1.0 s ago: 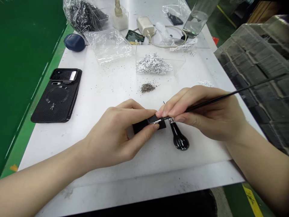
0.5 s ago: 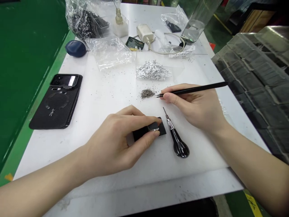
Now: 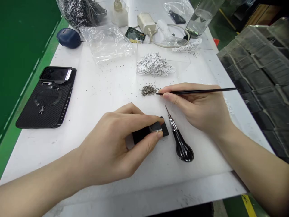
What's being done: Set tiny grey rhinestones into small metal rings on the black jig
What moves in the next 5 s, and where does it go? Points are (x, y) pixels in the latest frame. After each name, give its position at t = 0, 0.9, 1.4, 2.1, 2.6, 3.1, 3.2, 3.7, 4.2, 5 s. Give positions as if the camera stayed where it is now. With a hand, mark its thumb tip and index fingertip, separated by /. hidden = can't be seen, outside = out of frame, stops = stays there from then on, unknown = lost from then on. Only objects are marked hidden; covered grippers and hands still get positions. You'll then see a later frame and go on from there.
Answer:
black tweezers: (197, 92) (241, 127) (234, 129) (226, 124) (225, 127) (223, 126) (221, 120) (217, 120) (220, 119) (227, 124)
left hand: (156, 131)/(170, 126) (158, 135)/(165, 136) (158, 135)/(166, 136) (158, 136)/(164, 134) (159, 137)/(165, 135) (158, 135)/(165, 133) (158, 135)/(164, 133) (159, 134)/(164, 130) (158, 135)/(164, 131) (158, 135)/(165, 134)
right hand: (163, 96)/(159, 92) (176, 136)/(174, 144) (174, 139)/(176, 142) (174, 135)/(177, 135) (174, 135)/(175, 140) (173, 137)/(174, 137) (174, 132)/(175, 134) (174, 135)/(174, 134) (176, 131)/(178, 130) (174, 137)/(171, 140)

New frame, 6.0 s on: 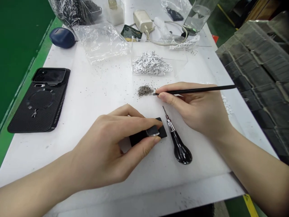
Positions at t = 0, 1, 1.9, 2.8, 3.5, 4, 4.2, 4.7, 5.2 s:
black tweezers: (195, 90) (229, 131) (227, 127) (224, 127) (211, 123) (197, 83) (196, 85) (199, 85) hidden
left hand: (154, 135)/(170, 129) (157, 139)/(165, 140) (158, 140)/(168, 140) (159, 140)/(167, 140) (158, 139)/(168, 137) (156, 138)/(170, 133) (157, 138)/(174, 135) (157, 138)/(173, 135) (158, 139)/(169, 134)
right hand: (159, 95)/(155, 94) (177, 145)/(170, 148) (175, 141)/(173, 144) (172, 139)/(175, 145) (175, 135)/(177, 134) (161, 92)/(161, 91) (160, 92)/(160, 90) (161, 92)/(160, 91) (189, 125)/(190, 121)

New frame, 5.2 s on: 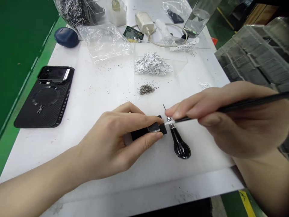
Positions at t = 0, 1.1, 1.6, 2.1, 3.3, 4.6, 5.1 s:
black tweezers: (230, 108) (217, 124) (226, 93) (188, 95) (212, 101) (213, 108) (213, 110)
black rectangular jig block: (149, 130) (148, 132) (149, 134) (152, 148) (149, 134) (150, 136) (149, 136)
small dark workpiece with metal rings: (154, 127) (155, 128) (155, 130) (160, 148) (155, 133) stops
left hand: (159, 134)/(169, 129) (160, 134)/(169, 136) (161, 136)/(169, 131) (163, 155)/(178, 150) (161, 139)/(161, 144) (162, 137)/(167, 139) (163, 139)/(167, 139)
right hand: (188, 119)/(189, 113) (172, 135)/(172, 136) (195, 97)/(191, 96) (153, 101)/(149, 97) (179, 121)/(180, 117) (175, 130)/(172, 129) (175, 132)/(172, 133)

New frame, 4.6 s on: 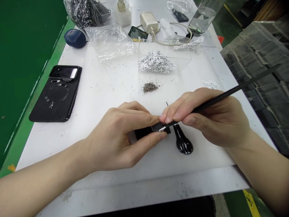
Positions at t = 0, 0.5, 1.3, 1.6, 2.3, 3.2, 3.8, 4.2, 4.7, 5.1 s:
black tweezers: (214, 101) (215, 103) (216, 103) (216, 103) (217, 101) (215, 101) (215, 102) (213, 105) (215, 104) (197, 110)
left hand: (165, 132)/(170, 133) (165, 133)/(169, 133) (164, 134)/(172, 138) (165, 134)/(173, 139) (164, 133)/(176, 138) (165, 133)/(168, 135) (165, 132)/(170, 135) (166, 134)/(168, 137) (164, 134)/(171, 137) (163, 133)/(170, 128)
right hand: (177, 123)/(174, 122) (177, 125)/(174, 125) (177, 126)/(177, 125) (176, 132)/(176, 125) (179, 151)/(157, 108) (176, 125)/(176, 120) (177, 125)/(175, 122) (179, 129)/(179, 126) (176, 129)/(178, 127) (196, 102)/(184, 107)

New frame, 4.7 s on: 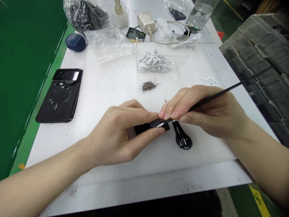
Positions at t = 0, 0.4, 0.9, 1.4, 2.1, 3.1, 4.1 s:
black tweezers: (210, 99) (195, 106) (190, 112) stops
awl with black bulb handle: (179, 132) (179, 132) (183, 132) (214, 106) (182, 110) (186, 102) (180, 117)
black rectangular jig block: (152, 126) (153, 125) (152, 124) (152, 125) (151, 126) (152, 125) (162, 128)
left hand: (162, 131)/(170, 133) (161, 129)/(168, 124) (161, 129)/(169, 120) (161, 130)/(169, 125) (160, 129)/(166, 129) (159, 128)/(168, 124) (159, 121)/(160, 125)
right hand: (174, 125)/(174, 122) (194, 98)/(182, 104) (173, 129)/(167, 121) (198, 87)/(204, 85) (183, 97)/(188, 92) (182, 91)/(189, 88) (172, 101)/(172, 100)

